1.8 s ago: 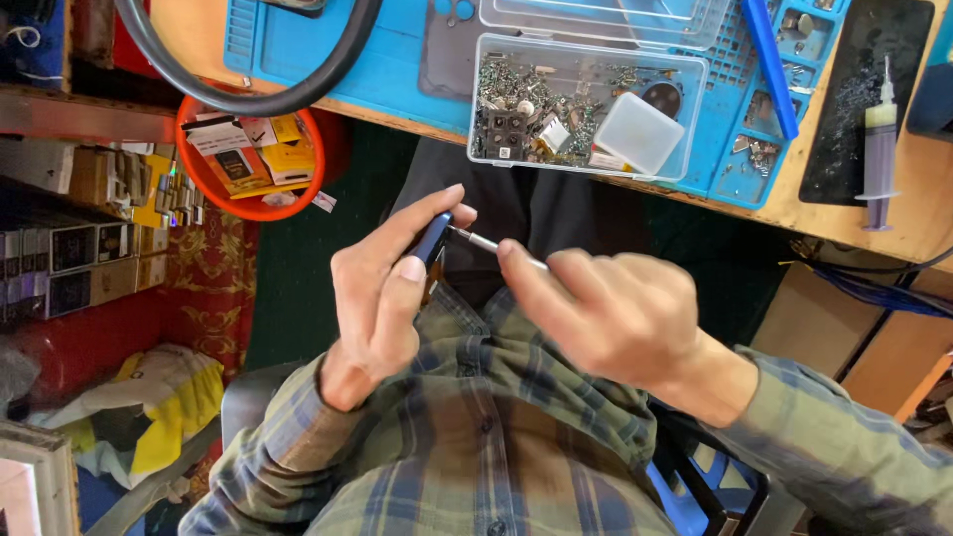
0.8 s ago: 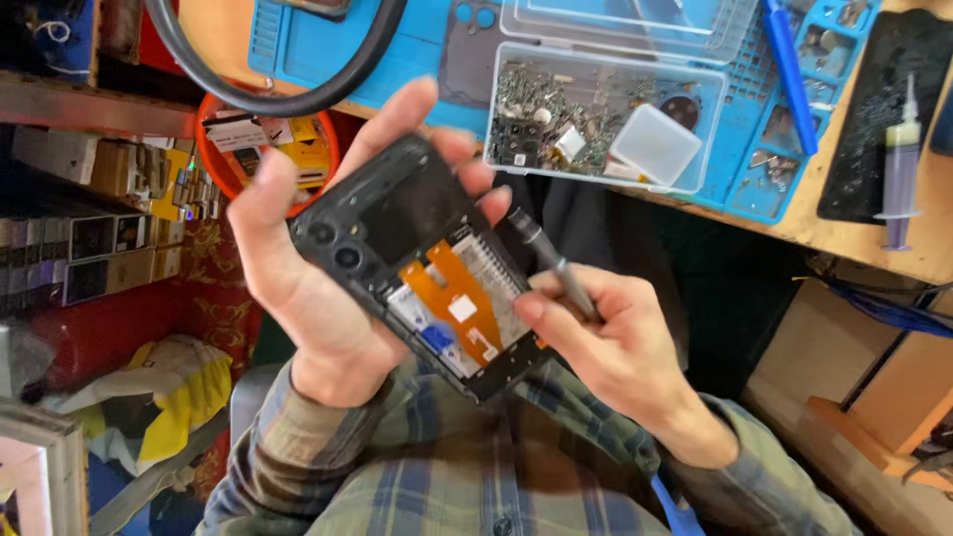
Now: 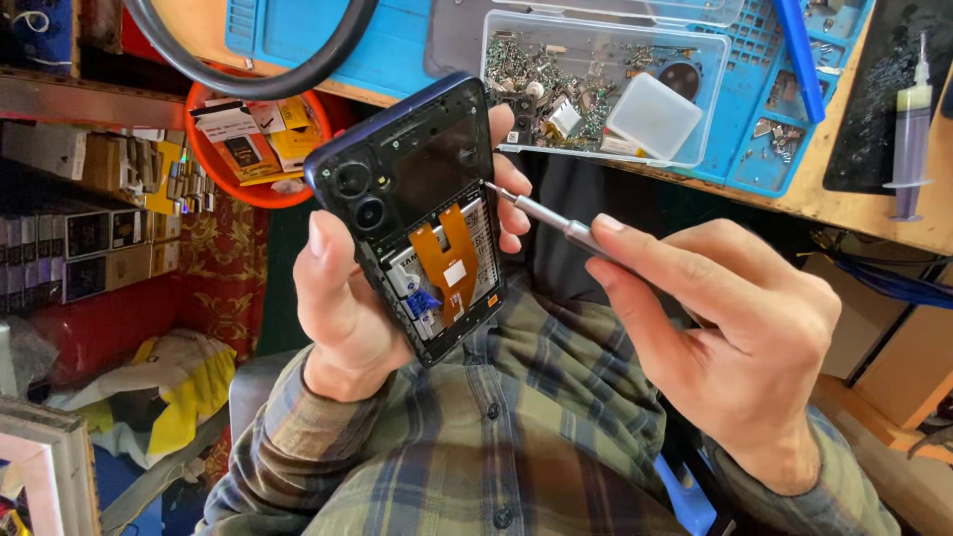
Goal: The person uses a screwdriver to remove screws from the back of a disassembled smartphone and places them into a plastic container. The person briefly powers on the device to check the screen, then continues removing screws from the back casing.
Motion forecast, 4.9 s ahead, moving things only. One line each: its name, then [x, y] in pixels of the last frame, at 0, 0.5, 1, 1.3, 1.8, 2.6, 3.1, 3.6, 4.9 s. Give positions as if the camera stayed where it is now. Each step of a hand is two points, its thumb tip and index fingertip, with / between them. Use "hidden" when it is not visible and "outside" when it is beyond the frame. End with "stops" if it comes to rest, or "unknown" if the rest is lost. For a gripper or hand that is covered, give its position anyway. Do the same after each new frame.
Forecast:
blue smartphone with open back: [417, 220] [451, 216] [463, 240] [465, 225] [463, 227] [386, 206] [402, 227] [482, 296] [427, 230]
silver precision screwdriver: [587, 237] [568, 243] [570, 263] [539, 246] [541, 250] [602, 53] outside [575, 166] [562, 116]
left hand: [321, 225]/[497, 123] [411, 303]/[500, 149] [433, 318]/[498, 169] [440, 298]/[501, 175] [433, 300]/[490, 183] [300, 156]/[431, 125] [306, 148]/[436, 103] [398, 187]/[538, 192] [465, 196]/[461, 179]
right hand: [598, 254]/[609, 226] [593, 248]/[602, 250] [573, 263]/[556, 238] [562, 252]/[530, 248] [553, 256]/[520, 249] [598, 65]/[640, 82] [689, 10]/[685, 40] [531, 160]/[533, 146] [580, 181]/[584, 94]

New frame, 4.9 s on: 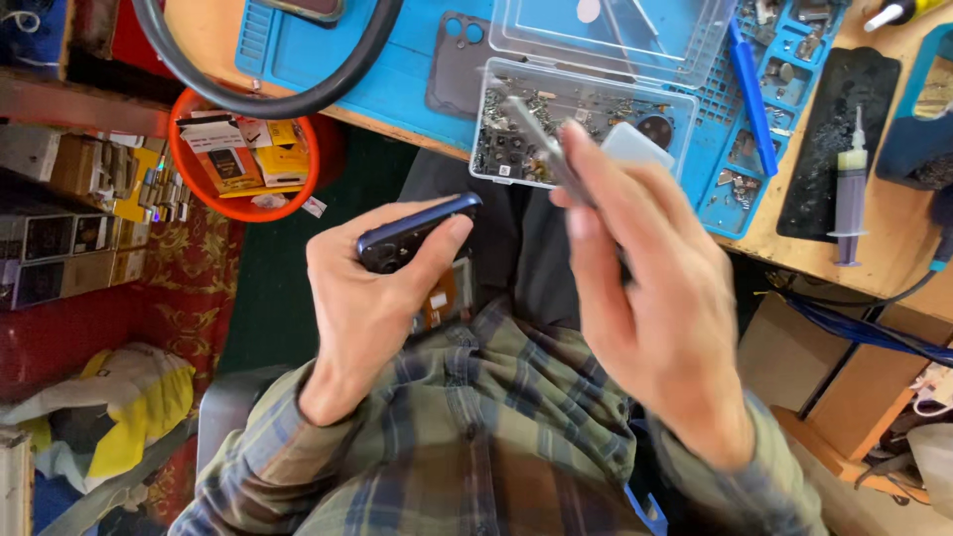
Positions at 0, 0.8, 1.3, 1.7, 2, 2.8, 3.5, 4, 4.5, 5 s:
blue smartphone with open back: [424, 253] [414, 238] [413, 238] [413, 236] [419, 241] [432, 248] [424, 244] [414, 250] [409, 252] [420, 249]
silver precision screwdriver: [557, 161] [530, 272] [528, 269] [523, 270] [532, 281] [531, 279] [524, 277] [487, 265] [511, 283] [518, 275]
left hand: [463, 224]/[458, 208] [452, 215]/[446, 186] [451, 213]/[443, 186] [446, 215]/[442, 187] [448, 219]/[438, 191] [459, 227]/[456, 199] [451, 229]/[451, 195] [440, 229]/[441, 199] [432, 228]/[433, 198] [439, 228]/[444, 198]
right hand: [571, 218]/[577, 144] [547, 299]/[554, 274] [544, 300]/[551, 278] [540, 304]/[546, 277] [549, 306]/[552, 285] [530, 290]/[534, 283] [528, 276]/[494, 262] [505, 276]/[481, 261] [504, 287]/[483, 262] [506, 276]/[486, 255]

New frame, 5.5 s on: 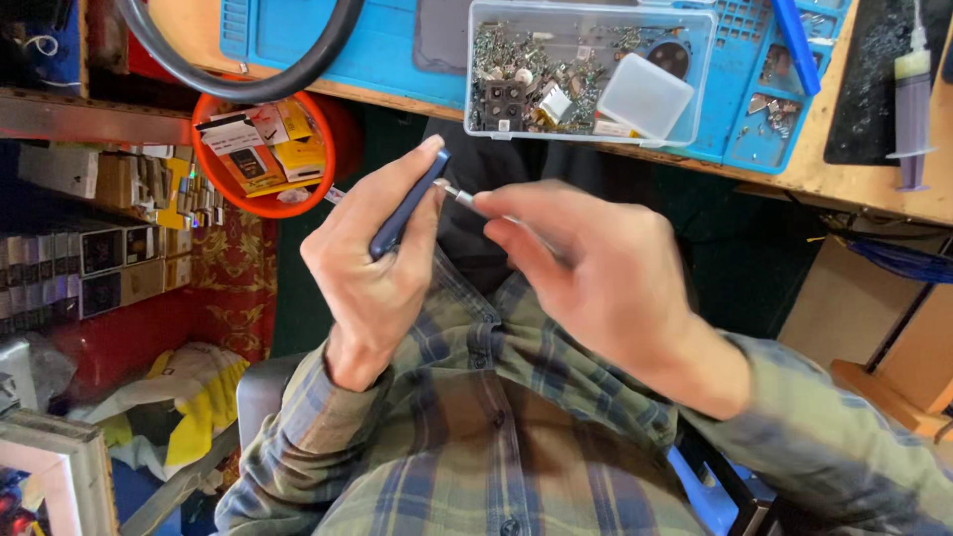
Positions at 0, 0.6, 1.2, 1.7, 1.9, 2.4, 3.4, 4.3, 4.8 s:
blue smartphone with open back: [408, 204] [412, 204] [411, 208] [410, 208] [407, 207] [441, 210] [573, 165] [583, 151] [582, 150]
silver precision screwdriver: [502, 216] [518, 229] [474, 207] [475, 210] [506, 235] [477, 210] hidden hidden hidden
left hand: [430, 186]/[430, 154] [436, 184]/[436, 154] [433, 188]/[431, 154] [433, 183]/[430, 152] [429, 181]/[428, 148] [357, 145]/[380, 79] [448, 173]/[454, 103] [511, 206]/[508, 151] [511, 205]/[507, 148]
right hand: [502, 227]/[475, 214] [513, 227]/[479, 208] [494, 230]/[476, 212] [495, 223]/[474, 204] [499, 209]/[464, 204] [440, 281]/[469, 170] [653, 145]/[541, 107] [662, 127]/[550, 111] [661, 125]/[556, 108]

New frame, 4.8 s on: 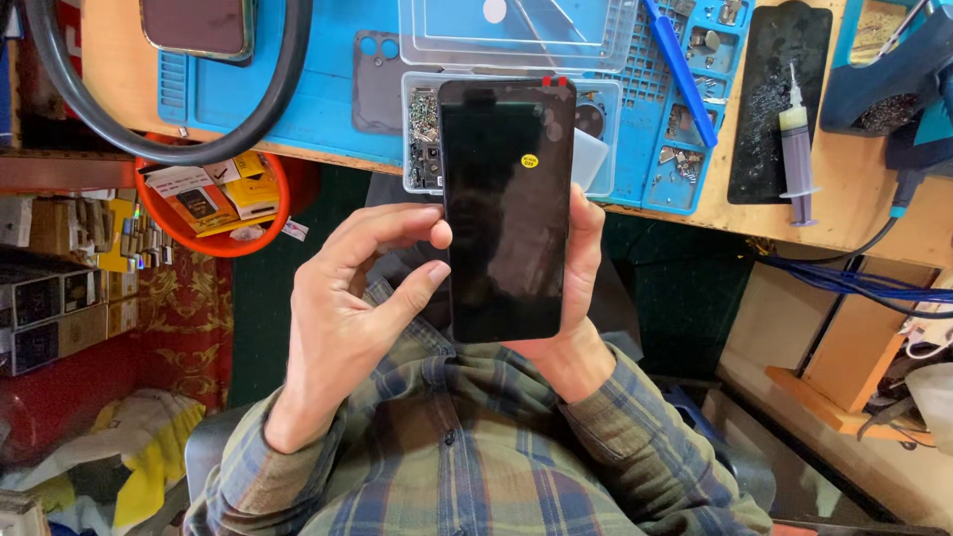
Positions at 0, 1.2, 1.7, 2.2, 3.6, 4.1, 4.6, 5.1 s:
blue smartphone with open back: [506, 210] [506, 187] [502, 190] [499, 191] [492, 192] [337, 236] [305, 224] [300, 212]
silver precision screwdriver: hidden hidden hidden hidden hidden [537, 233] [578, 92] [498, 122]
left hand: [443, 265]/[435, 214] [485, 336]/[502, 330] [476, 321]/[494, 343] [474, 321]/[493, 346] [444, 319]/[424, 301] [354, 268]/[355, 239] [322, 248]/[326, 215] [319, 233]/[323, 199]
right hand: [574, 187]/[480, 173] [585, 172]/[472, 161] [587, 176]/[467, 157] [585, 178]/[466, 160] [580, 188]/[439, 177] [497, 239]/[475, 206] [549, 123]/[561, 99] [481, 129]/[514, 127]

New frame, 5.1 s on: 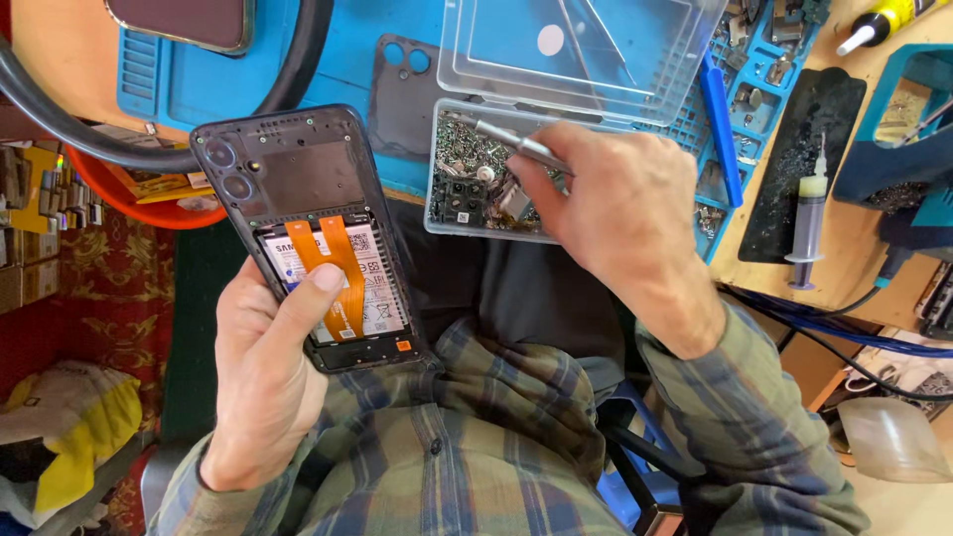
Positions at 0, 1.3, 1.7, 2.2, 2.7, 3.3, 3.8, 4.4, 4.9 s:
blue smartphone with open back: [308, 241] [307, 229] [316, 241] [377, 271] [380, 283] [383, 290] [416, 342] [410, 322] [417, 318]
silver precision screwdriver: [533, 149] [626, 194] [656, 237] [549, 337] [554, 350] [543, 351] [605, 345] [526, 399] [523, 388]
left hand: [333, 271]/[333, 223] [331, 261]/[331, 215] [346, 273]/[228, 179] [424, 339]/[426, 323] [435, 352]/[427, 345] [433, 367]/[415, 330] [409, 325]/[418, 280] [416, 312]/[427, 273] [414, 311]/[429, 289]
right hand: [515, 155]/[549, 155] [621, 195]/[636, 192] [649, 237]/[672, 229] [572, 353]/[569, 331] [581, 365]/[578, 344] [557, 370]/[556, 340] [652, 390]/[658, 358] [548, 420]/[565, 416] [541, 409]/[553, 398]

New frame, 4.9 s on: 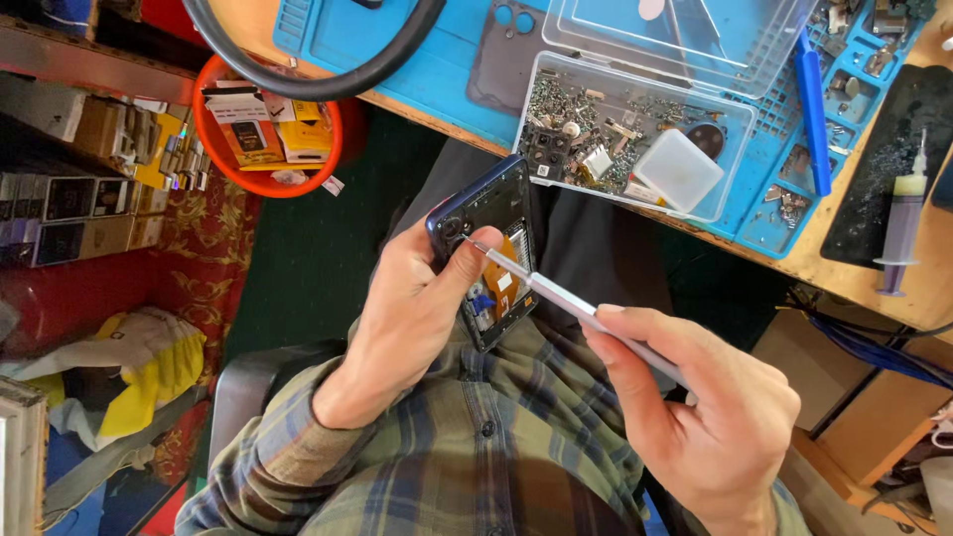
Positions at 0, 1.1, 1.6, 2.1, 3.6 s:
blue smartphone with open back: [485, 249] [470, 234] [467, 242] [461, 224] [458, 233]
silver precision screwdriver: [584, 311] [572, 299] [566, 289] [526, 302] [489, 299]
left hand: [486, 236]/[499, 228] [474, 229]/[480, 186] [464, 239]/[477, 208] [463, 244]/[475, 178] [448, 255]/[476, 187]
right hand: [599, 332]/[613, 322] [596, 325]/[615, 298] [572, 310]/[624, 314] [541, 295]/[525, 331] [498, 306]/[492, 303]

